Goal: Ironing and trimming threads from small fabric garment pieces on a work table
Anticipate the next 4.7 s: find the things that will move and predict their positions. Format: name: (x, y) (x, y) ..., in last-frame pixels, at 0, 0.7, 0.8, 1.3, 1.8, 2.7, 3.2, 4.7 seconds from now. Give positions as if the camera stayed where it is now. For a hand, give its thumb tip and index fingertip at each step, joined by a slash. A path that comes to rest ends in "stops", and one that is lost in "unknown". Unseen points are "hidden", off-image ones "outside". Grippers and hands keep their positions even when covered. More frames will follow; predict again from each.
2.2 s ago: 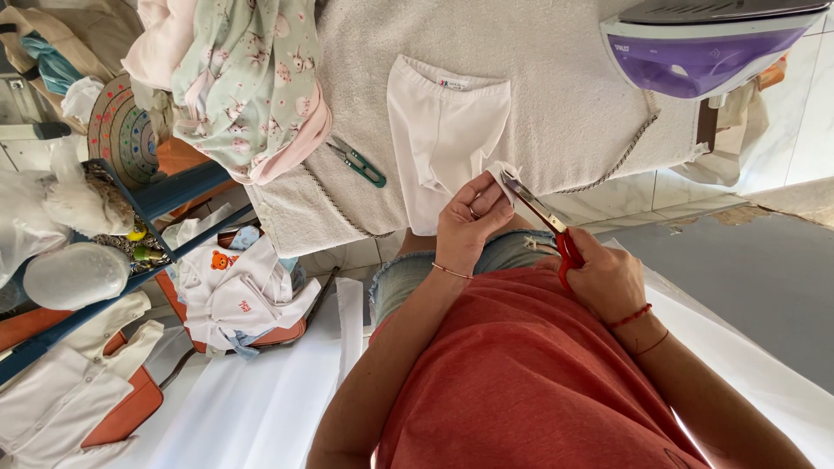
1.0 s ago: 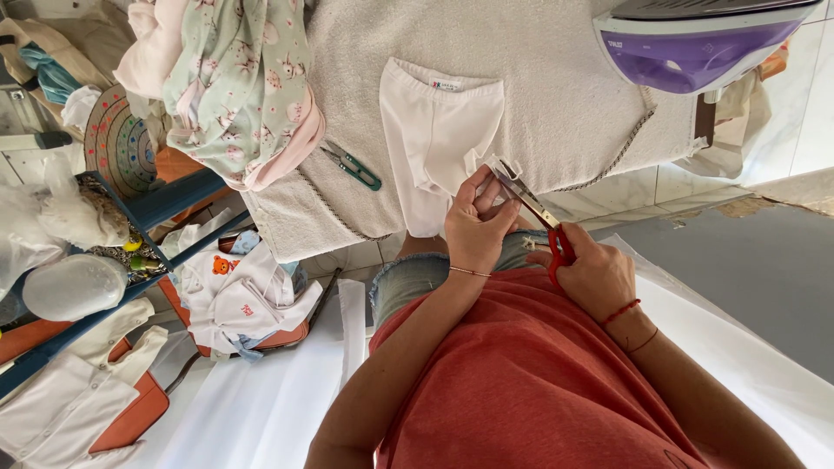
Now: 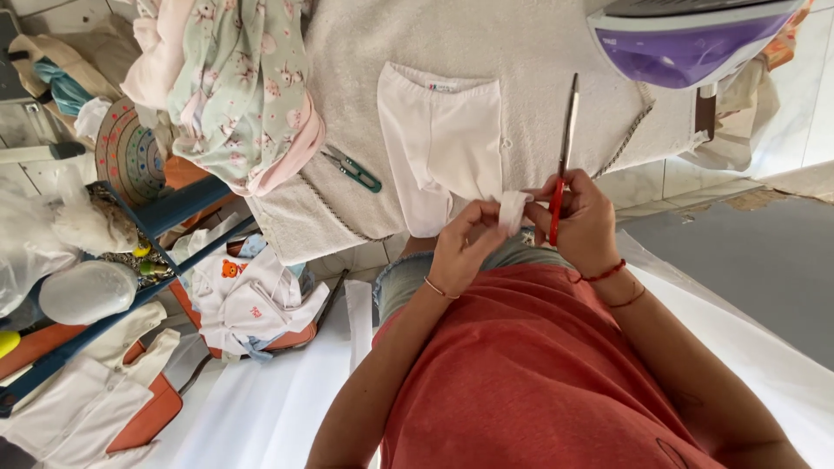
red-handled scissors: (563, 169) (546, 158) (551, 155) (566, 217) (559, 215) (556, 214) (560, 214) (583, 170)
left hand: (505, 229)/(507, 218) (513, 215)/(516, 218) (501, 210)/(506, 212) (447, 198)/(475, 165) (458, 197)/(477, 164) (448, 194)/(468, 161) (453, 185)/(470, 152) (513, 202)/(520, 185)
right hand: (524, 209)/(546, 196) (518, 198)/(531, 183) (517, 197)/(532, 183) (547, 256)/(578, 221) (538, 255)/(568, 219) (533, 255)/(566, 218) (538, 252)/(572, 220) (537, 211)/(572, 198)

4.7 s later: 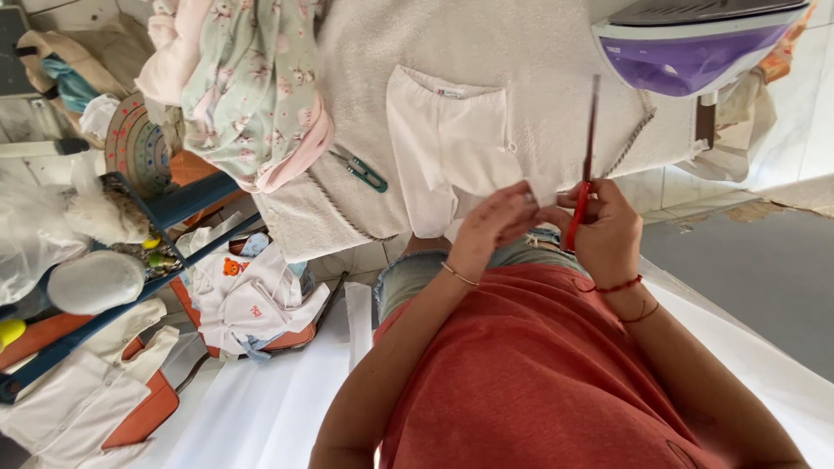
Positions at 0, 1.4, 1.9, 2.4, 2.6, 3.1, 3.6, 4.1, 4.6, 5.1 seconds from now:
small white baby pants: (450, 143) (443, 147) (443, 159) (428, 157) (420, 161) (408, 161) (428, 156) (416, 161) stops
red-handled scissors: (586, 172) (565, 132) stops
green thread snips: (360, 169) (360, 169) (360, 169) (351, 162) (352, 158) (444, 184) (442, 212) (444, 219) (452, 216) (465, 213)
left hand: (519, 200)/(526, 185) (423, 205)/(415, 195) (462, 245)/(413, 221) (373, 249)/(365, 260) (359, 239)/(374, 241) (356, 248)/(356, 245) (374, 236)/(387, 249) (381, 236)/(384, 240) (385, 238)/(391, 240) (402, 246)/(384, 234)
right hand: (542, 211)/(576, 199) (479, 251)/(482, 239) (463, 235)/(472, 218) (347, 188)/(346, 167) (346, 185)/(347, 170) (412, 196)/(414, 199) (400, 241)/(410, 225) (401, 241)/(414, 237) (412, 230)/(428, 237) (420, 244)/(424, 234)

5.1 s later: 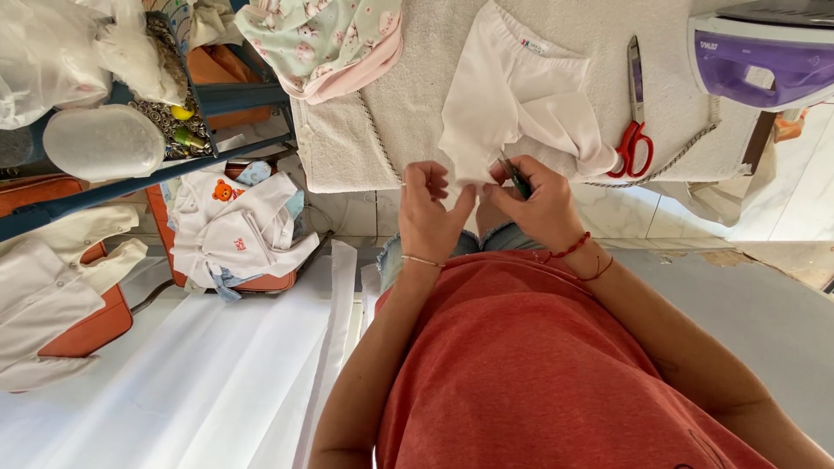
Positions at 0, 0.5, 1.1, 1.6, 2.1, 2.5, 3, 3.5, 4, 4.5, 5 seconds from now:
small white baby pants: (512, 94) (538, 99) (532, 97) (532, 116) (531, 131) (505, 194) (455, 148) (473, 133) (465, 132) (459, 140) (463, 148)
red-handled scissors: (636, 117) (636, 117) (636, 117) (636, 117) (636, 117) (636, 117) (636, 117) (636, 117) (636, 117) (636, 117) (609, 179)
green thread snips: (515, 177) (537, 164) (548, 141) (565, 148) (564, 159) (525, 122) (544, 88) (631, 195) (587, 151) (579, 134) (579, 134)
left hand: (470, 184)/(451, 168) (475, 169)/(480, 172) (527, 186)/(516, 161) (499, 172)/(509, 181) (510, 186)/(518, 204) (469, 193)/(482, 198) (443, 181)/(456, 149) (472, 172)/(480, 128) (488, 124)/(513, 98) (538, 151)/(523, 113) (561, 142)/(541, 108)
right hand: (487, 188)/(494, 178) (512, 175)/(513, 171) (526, 150)/(526, 159) (540, 163)/(539, 161) (546, 169)/(538, 173) (505, 134)/(501, 131) (531, 96)/(493, 98) (596, 190)/(612, 178) (579, 158)/(585, 144) (623, 163)/(653, 133) (585, 204)/(612, 182)

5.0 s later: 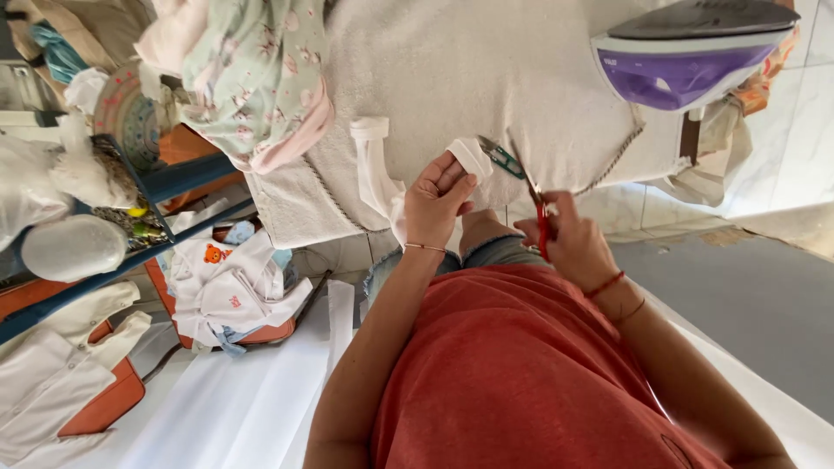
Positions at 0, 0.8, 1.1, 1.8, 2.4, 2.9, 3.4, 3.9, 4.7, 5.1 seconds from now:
small white baby pants: (388, 195) (393, 198) (390, 197) (391, 196) (392, 196) (393, 196) (393, 197) (390, 198) (435, 189) (424, 185)
red-handled scissors: (536, 198) (523, 205) (525, 200) (526, 197) (519, 195) (523, 190) (521, 195) (520, 188) (551, 141) (530, 162)
left hand: (473, 177)/(454, 148) (482, 177)/(464, 143) (482, 175)/(460, 140) (474, 164)/(458, 139) (483, 173)/(453, 136) (484, 168)/(460, 138) (486, 177)/(455, 133) (476, 172)/(452, 133) (467, 227)/(473, 210) (461, 236)/(466, 223)
right hand: (514, 226)/(535, 202) (508, 242)/(537, 208) (512, 237)/(539, 207) (512, 237)/(539, 205) (500, 234)/(532, 199) (517, 227)/(536, 197) (501, 235)/(534, 202) (520, 222)/(528, 200) (488, 193)/(519, 179) (481, 181)/(506, 176)

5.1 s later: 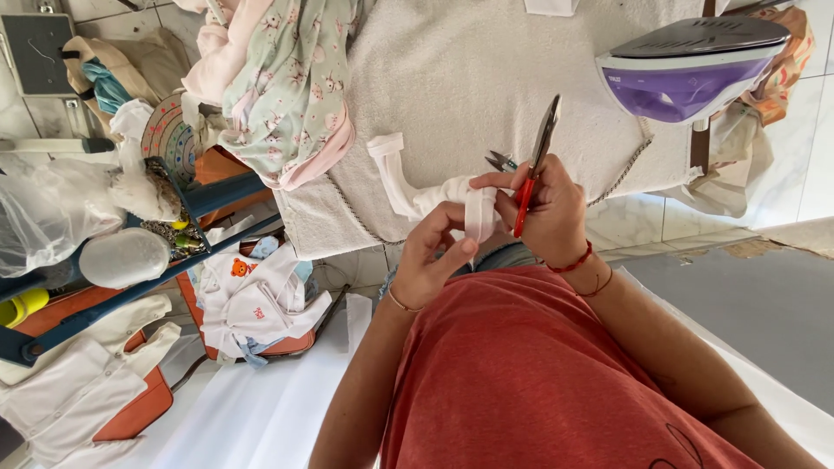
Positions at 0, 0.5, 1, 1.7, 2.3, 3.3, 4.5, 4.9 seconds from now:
small white baby pants: (440, 195) (432, 191) (414, 194) (421, 191) (438, 192) (449, 185) (444, 195) (444, 197)
red-handled scissors: (536, 172) (534, 160) (534, 209) (575, 192) (565, 142) (568, 155) stops
green thread snips: (503, 163) (503, 163) (503, 163) (503, 163) (503, 163) (547, 195) (531, 222) (515, 229)
left hand: (474, 241)/(479, 229) (435, 216)/(462, 182) (410, 204)/(456, 162) (449, 208)/(462, 166) (499, 233)/(487, 186) (516, 234)/(508, 186) (488, 269)/(503, 222) (486, 269)/(503, 222)
right hand: (493, 192)/(515, 186) (504, 190)/(521, 181) (518, 250)/(544, 212) (542, 232)/(569, 213) (541, 199)/(557, 165) (532, 219)/(540, 217) (529, 231)/(548, 229) (516, 237)/(541, 229)

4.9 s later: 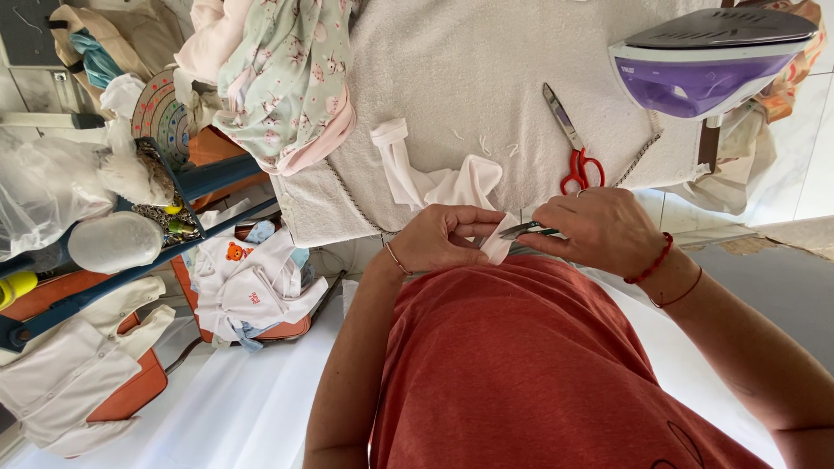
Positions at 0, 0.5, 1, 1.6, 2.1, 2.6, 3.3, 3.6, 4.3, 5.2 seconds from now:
small white baby pants: (447, 188) (446, 188) (448, 188) (443, 189) (436, 197) (438, 200) (442, 200) (442, 198) (442, 199) (429, 198)
green thread snips: (529, 231) (526, 220) (514, 217) (510, 215) (531, 218) (500, 223) (485, 233) (500, 231) (551, 224) (549, 145)
left hand: (489, 264)/(507, 216) (491, 265)/(508, 217) (480, 261)/(495, 220) (483, 254)/(476, 220) (447, 228)/(435, 252) (440, 228)/(422, 255) (454, 227)/(426, 253) (455, 228)/(430, 251) (455, 222)/(419, 219) (373, 231)/(365, 228)
right hand: (521, 232)/(547, 225) (502, 240)/(503, 206) (496, 229)/(499, 216) (481, 239)/(488, 229) (503, 198)/(517, 219) (488, 230)/(501, 225) (473, 235)/(492, 236) (486, 232)/(498, 232) (527, 237)/(534, 221) (533, 153)/(548, 148)

